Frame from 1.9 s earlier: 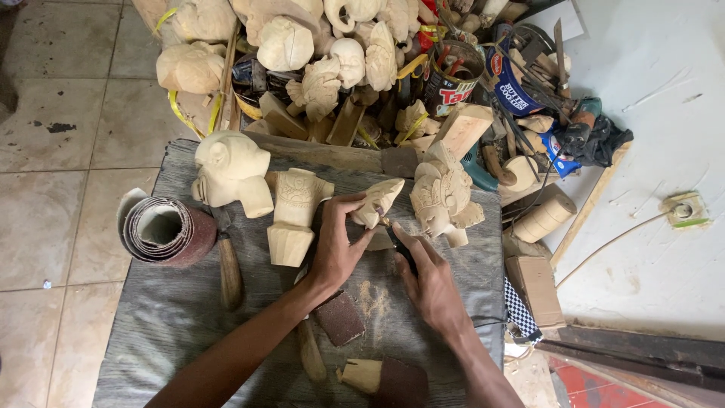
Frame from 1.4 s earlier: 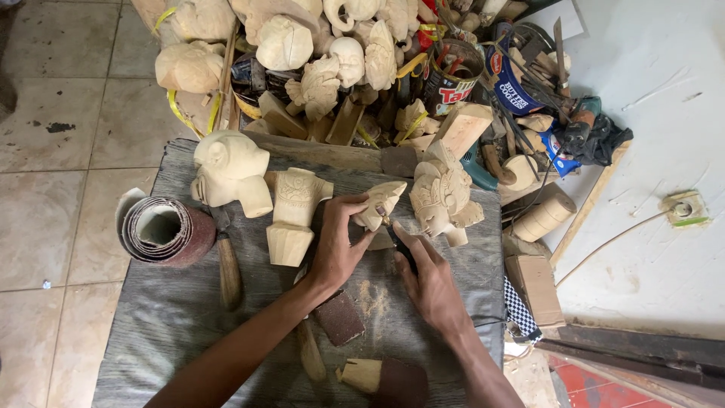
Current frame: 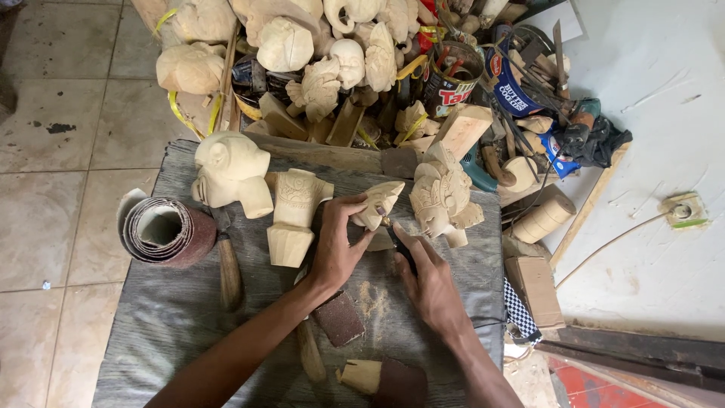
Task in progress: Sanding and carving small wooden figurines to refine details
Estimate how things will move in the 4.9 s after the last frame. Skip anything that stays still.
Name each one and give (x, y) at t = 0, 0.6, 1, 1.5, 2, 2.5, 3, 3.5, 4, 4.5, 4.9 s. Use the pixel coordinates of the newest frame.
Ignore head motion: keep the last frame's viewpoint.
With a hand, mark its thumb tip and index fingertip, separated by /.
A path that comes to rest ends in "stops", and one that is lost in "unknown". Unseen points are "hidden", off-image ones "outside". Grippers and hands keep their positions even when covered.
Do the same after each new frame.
black handheld rotary sanding tool: (401, 245) (404, 244) (402, 241) (401, 243) (407, 241) (404, 243) (403, 242) (409, 241) (415, 239) (404, 246) (400, 245)
right hand: (396, 254)/(390, 227) (400, 252)/(395, 224) (398, 254)/(392, 227) (396, 253)/(391, 227) (402, 251)/(399, 225) (400, 252)/(395, 222) (398, 253)/(393, 225) (403, 248)/(400, 222) (410, 248)/(410, 220) (397, 253)/(394, 227) (396, 255)/(391, 226)

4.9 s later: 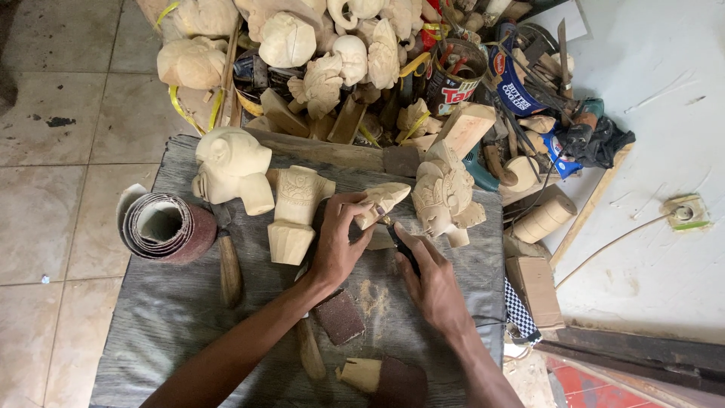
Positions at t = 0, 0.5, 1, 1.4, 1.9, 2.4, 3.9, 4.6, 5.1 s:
left hand: (374, 224)/(371, 206) (376, 227)/(369, 205) (378, 227)/(371, 210) (376, 228)/(369, 209) (377, 226)/(370, 207) (374, 223)/(365, 205) (375, 222)/(367, 204) (374, 222)/(348, 190) (380, 229)/(357, 193)
right hand: (398, 254)/(393, 225) (400, 252)/(394, 222) (399, 253)/(394, 223) (404, 250)/(400, 222) (404, 249)/(401, 218) (405, 250)/(399, 221) (405, 242)/(404, 212) (394, 249)/(398, 217) (393, 248)/(396, 216)

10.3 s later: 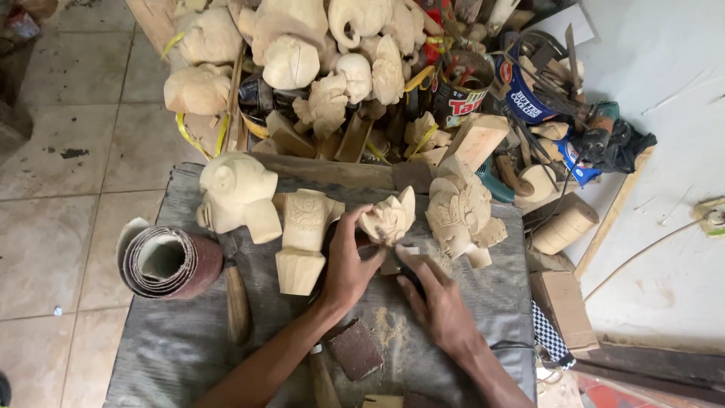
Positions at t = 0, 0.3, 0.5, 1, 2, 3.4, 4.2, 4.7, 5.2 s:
black handheld rotary sanding tool: (407, 271) (412, 266) (410, 266) (412, 258) (410, 258) (411, 267) (415, 270) (417, 263) (419, 261)
right hand: (401, 280)/(399, 248) (405, 275)/(407, 241) (402, 277)/(403, 241) (408, 275)/(410, 240) (407, 274)/(406, 239) (405, 273)/(398, 246) (407, 274)/(399, 248) (411, 267)/(408, 238) (412, 265)/(409, 235)

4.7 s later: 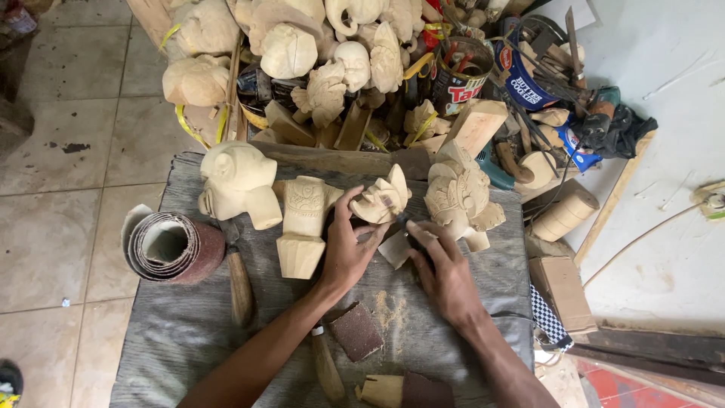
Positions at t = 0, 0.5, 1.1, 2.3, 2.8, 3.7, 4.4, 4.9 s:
black handheld rotary sanding tool: (416, 245) (417, 244) (419, 242) (414, 246) (412, 247) (412, 247) (402, 253) (408, 250)
right hand: (410, 250)/(407, 220) (411, 247)/(408, 218) (414, 250)/(411, 220) (403, 252)/(399, 224) (404, 254)/(402, 224) (408, 254)/(404, 225) (401, 265)/(395, 236) (407, 258)/(402, 229)

